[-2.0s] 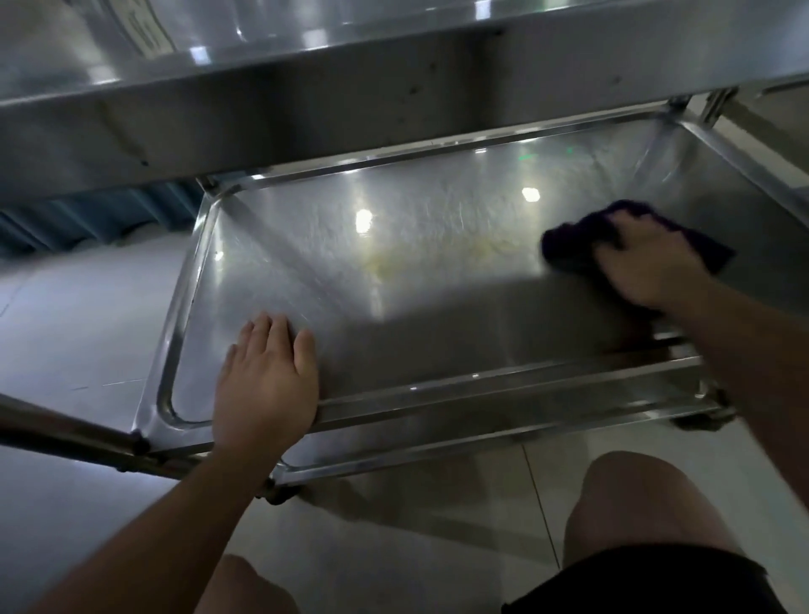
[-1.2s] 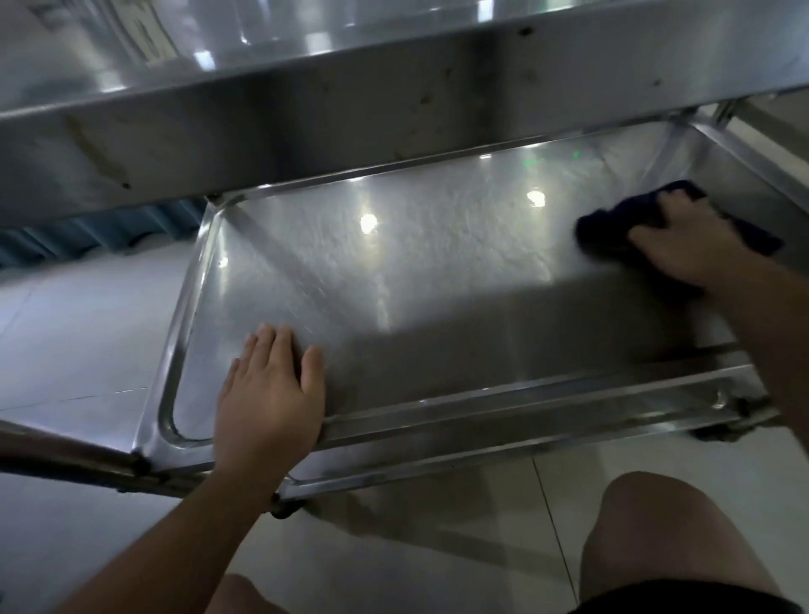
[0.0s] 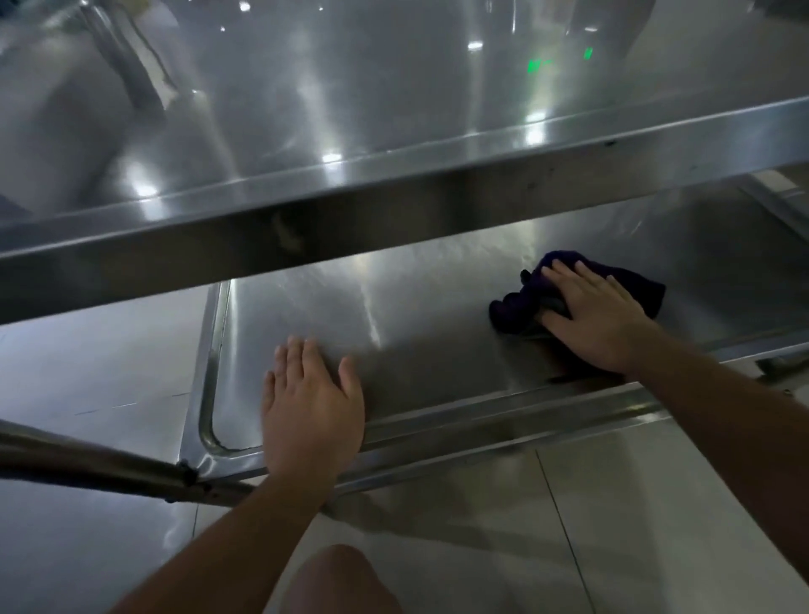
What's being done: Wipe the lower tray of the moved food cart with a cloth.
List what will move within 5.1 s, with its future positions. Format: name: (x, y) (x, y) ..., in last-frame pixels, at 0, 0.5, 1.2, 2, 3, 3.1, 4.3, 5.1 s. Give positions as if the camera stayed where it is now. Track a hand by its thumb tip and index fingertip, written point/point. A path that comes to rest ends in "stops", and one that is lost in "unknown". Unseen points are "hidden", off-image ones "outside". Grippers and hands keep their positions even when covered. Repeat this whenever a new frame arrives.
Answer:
dark purple cloth: (569, 291) (566, 289) (694, 300) (550, 468) (376, 457) (353, 452) (314, 421) (324, 460)
left hand: (346, 358)/(311, 337) (388, 350)/(359, 339) (542, 337)/(512, 334) (540, 439)/(526, 398) (320, 530)/(310, 536) (304, 528)/(288, 545) (266, 481)/(267, 494) (274, 482)/(279, 493)
right hand: (537, 306)/(544, 264) (536, 302)/(541, 262) (661, 310)/(662, 269) (550, 507)/(525, 480) (369, 475)/(373, 454) (346, 469)/(347, 444) (298, 443)/(291, 411) (312, 498)/(292, 466)

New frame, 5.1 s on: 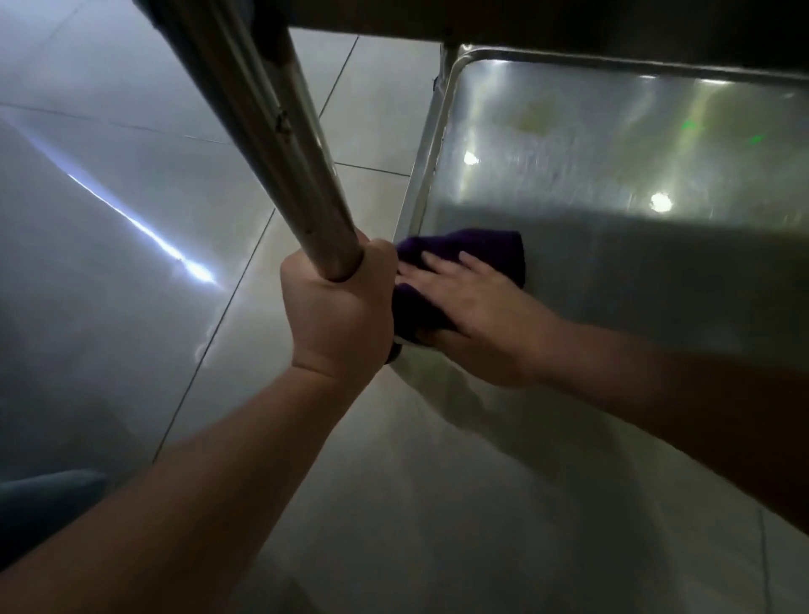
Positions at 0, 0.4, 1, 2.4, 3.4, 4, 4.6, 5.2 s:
dark purple cloth: (455, 276) (438, 143) (471, 301) outside outside outside outside outside
left hand: (384, 251)/(388, 273) (381, 253)/(362, 279) (376, 250)/(378, 269) outside/(795, 364) outside outside outside outside
right hand: (416, 325)/(396, 264) (408, 164)/(409, 124) (433, 338)/(413, 285) outside outside outside outside outside

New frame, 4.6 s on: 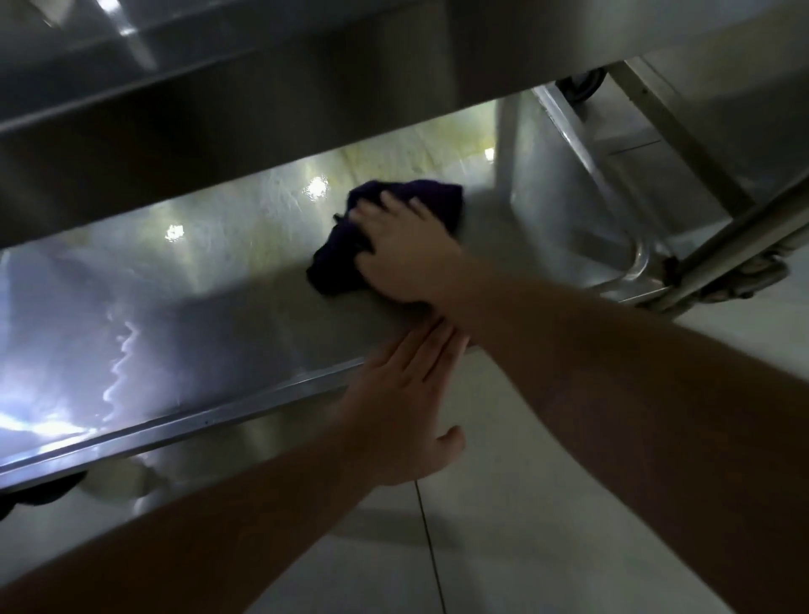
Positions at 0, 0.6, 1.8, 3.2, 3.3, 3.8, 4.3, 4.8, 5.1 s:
dark purple cloth: (382, 230) (404, 220) (215, 299) (116, 361) (121, 382) (369, 350) (471, 325) (541, 297) (480, 356)
left hand: (456, 427)/(447, 325) (459, 433)/(452, 334) (124, 398)/(99, 354) (7, 389)/outside (7, 390)/outside (94, 388)/(69, 352) (322, 378)/(302, 317) (329, 396)/(303, 328) (318, 394)/(297, 334)
right hand: (361, 253)/(356, 210) (379, 241)/(380, 195) (197, 325)/(190, 280) (75, 403)/(75, 348) (95, 421)/(88, 368) (357, 397)/(343, 336) (466, 365)/(439, 305) (521, 324)/(530, 280) (467, 402)/(457, 356)

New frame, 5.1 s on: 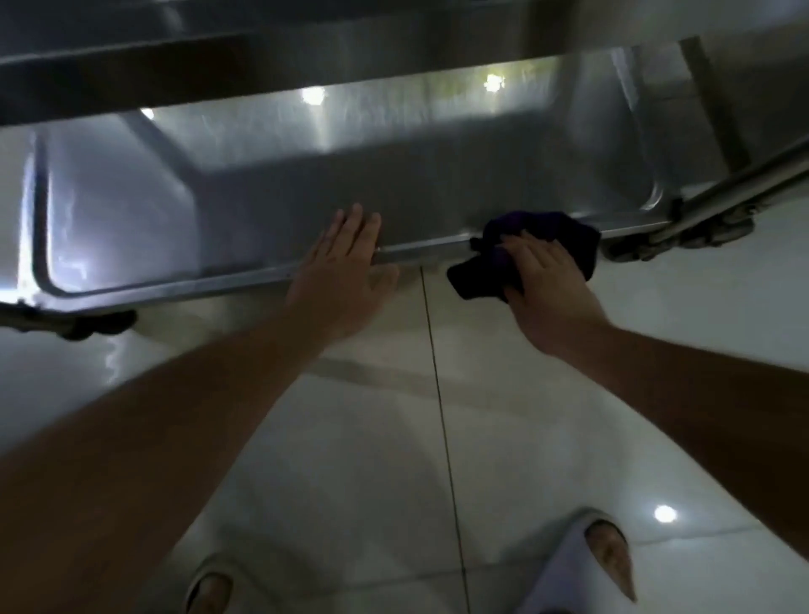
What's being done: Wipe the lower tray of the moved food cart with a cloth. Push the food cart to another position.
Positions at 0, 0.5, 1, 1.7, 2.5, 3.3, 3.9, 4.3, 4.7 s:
dark purple cloth: (522, 253) outside hidden hidden hidden hidden hidden hidden hidden
left hand: (389, 265)/(370, 214) outside/(265, 571) unknown
right hand: (506, 287)/(501, 252) outside unknown

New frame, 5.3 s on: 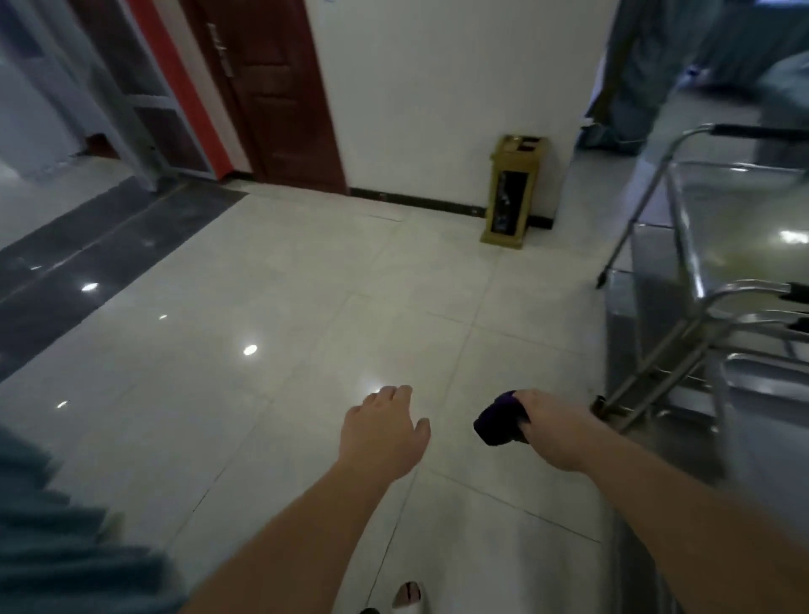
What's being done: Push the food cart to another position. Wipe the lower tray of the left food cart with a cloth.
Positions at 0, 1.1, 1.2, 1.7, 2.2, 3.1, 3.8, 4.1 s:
dark purple cloth: (503, 419) (678, 378) (676, 378) (630, 425) (614, 491) (644, 511) (656, 482) (654, 480)
left hand: (423, 416)/(408, 387) (640, 318)/(647, 315) (642, 320)/(651, 319) (631, 367)/(645, 371) (606, 445)/(621, 448) (619, 488)/(635, 488) (598, 440)/(597, 438) (628, 433)/(639, 432)
right hand: (519, 422)/(491, 421) (687, 383)/(692, 385) (678, 383)/(682, 386) (629, 432)/(637, 429) (611, 492)/(618, 499) (642, 516)/(642, 506) (656, 486)/(664, 492) (649, 460)/(664, 472)

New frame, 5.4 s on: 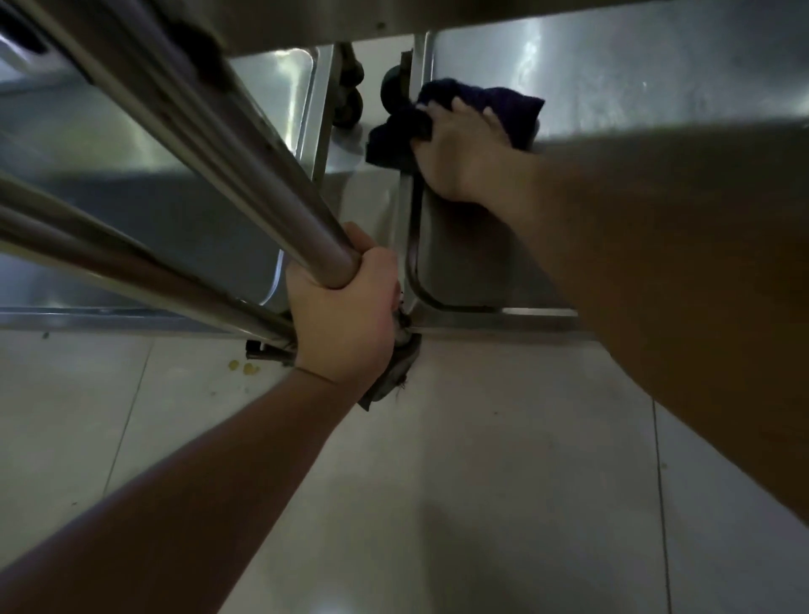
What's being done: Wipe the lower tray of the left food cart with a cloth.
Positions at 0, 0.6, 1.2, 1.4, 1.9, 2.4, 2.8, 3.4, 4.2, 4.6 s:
dark purple cloth: (455, 124) (472, 267) (650, 289) (731, 295) outside outside outside outside outside outside
left hand: (380, 260)/(369, 271) (391, 264)/(384, 270) (402, 299)/(356, 284) (439, 368)/(421, 365) outside outside outside outside outside outside
right hand: (417, 139)/(420, 107) (437, 311)/(413, 264) (647, 340)/(583, 285) (719, 344)/(660, 284) outside outside outside outside outside outside

